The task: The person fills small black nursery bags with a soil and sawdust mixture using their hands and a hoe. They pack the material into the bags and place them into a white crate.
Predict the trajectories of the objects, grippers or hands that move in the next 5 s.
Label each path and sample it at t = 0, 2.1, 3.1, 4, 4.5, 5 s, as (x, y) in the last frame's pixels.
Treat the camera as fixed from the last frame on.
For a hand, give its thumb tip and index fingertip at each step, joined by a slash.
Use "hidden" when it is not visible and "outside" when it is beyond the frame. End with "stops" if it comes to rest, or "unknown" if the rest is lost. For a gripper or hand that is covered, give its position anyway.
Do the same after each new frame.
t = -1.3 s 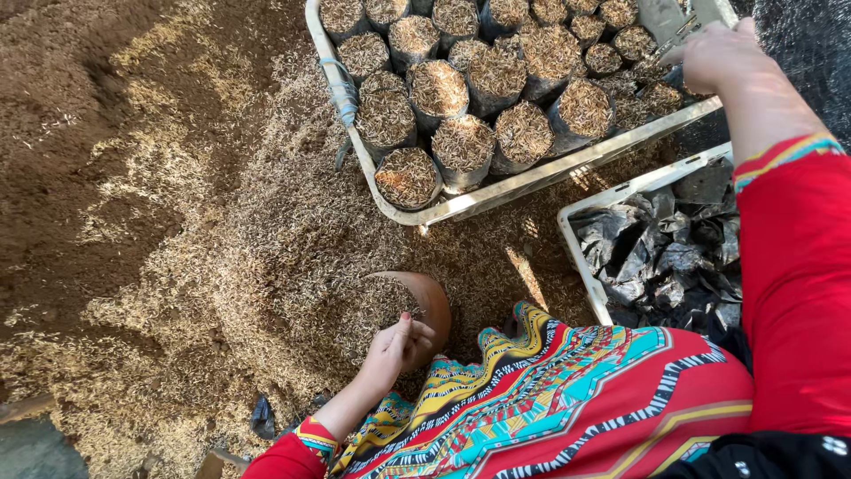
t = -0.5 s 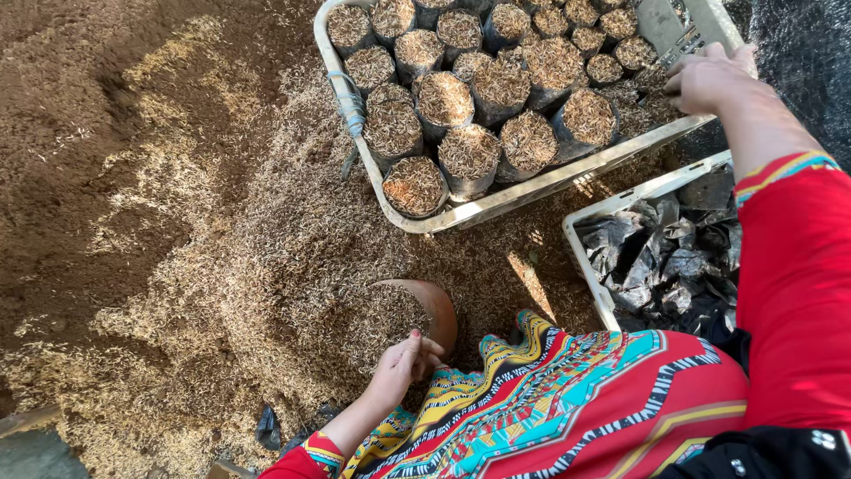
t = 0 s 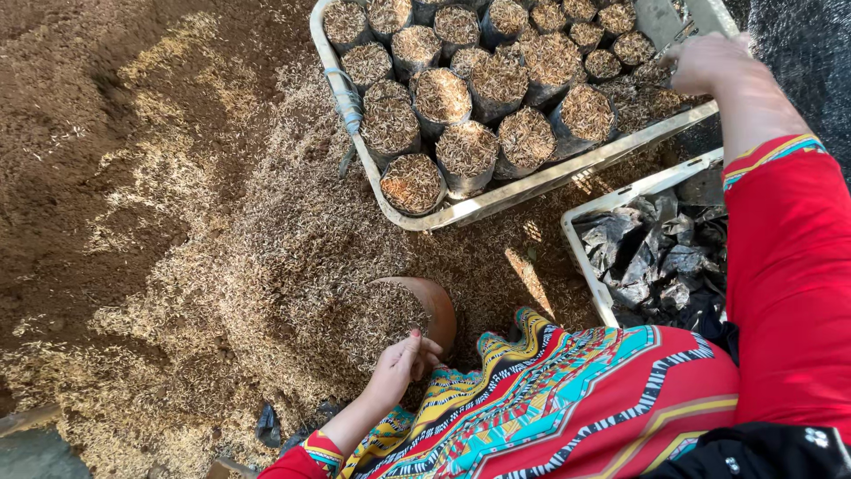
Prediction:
small black nursery bag: hidden (271, 443) (265, 430) (230, 408) (232, 380) (222, 418)
left hand: (415, 335)/(438, 352) (263, 455)/(269, 453) (244, 429)/(240, 426) (224, 404)/(218, 393) (224, 388)/(214, 390) (222, 413)/(186, 393)

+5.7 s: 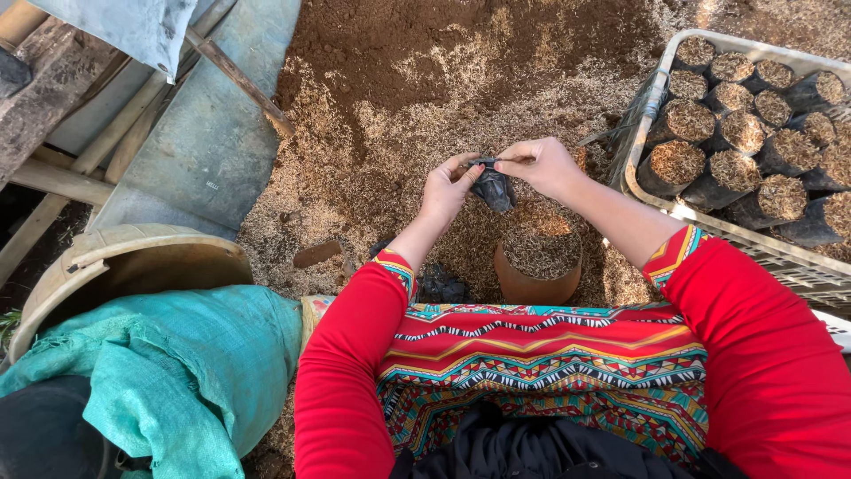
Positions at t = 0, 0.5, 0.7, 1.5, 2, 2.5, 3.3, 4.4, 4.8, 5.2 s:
small black nursery bag: (491, 185) (505, 185) (494, 182) (499, 194) (475, 202) (510, 217) (513, 210) (513, 221) (516, 219) (523, 214)
left hand: (478, 168)/(477, 157) (512, 179)/(490, 167) (485, 184)/(475, 171) (478, 204)/(492, 188) (460, 196)/(465, 191) (498, 216)/(508, 200) (513, 215)/(515, 203) (512, 219)/(517, 212) (508, 219)/(512, 202) (508, 213)/(509, 202)
right hand: (500, 166)/(500, 159) (511, 168)/(508, 165) (510, 167)/(510, 166) (515, 184)/(513, 176) (495, 231)/(489, 192) (525, 178)/(518, 168) (540, 199)/(529, 208) (522, 207)/(518, 175) (531, 229)/(527, 227) (547, 196)/(556, 180)

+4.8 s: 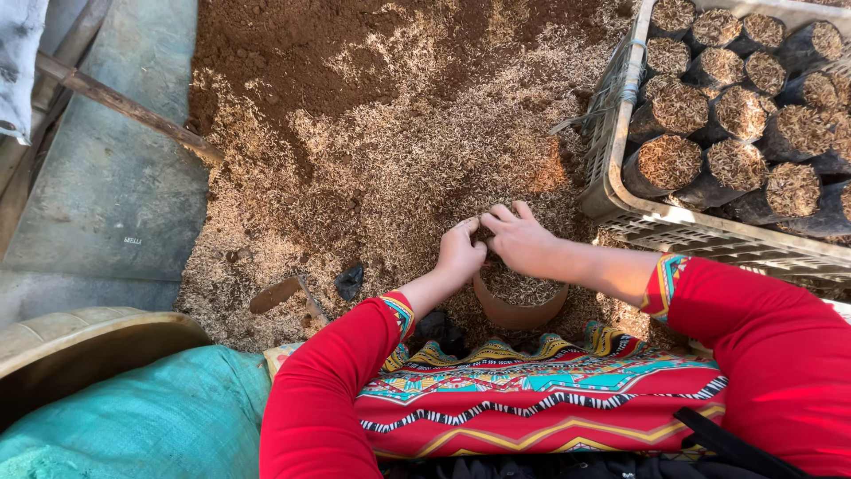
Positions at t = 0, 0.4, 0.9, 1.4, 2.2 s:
left hand: (479, 240)/(480, 217) (477, 236)/(477, 222) (468, 225)/(465, 221) (472, 210)/(472, 215) (411, 216)/(416, 216)
right hand: (507, 253)/(501, 251) (518, 200)/(526, 178) (516, 202)/(512, 192) (498, 227)/(493, 214) (497, 254)/(481, 242)

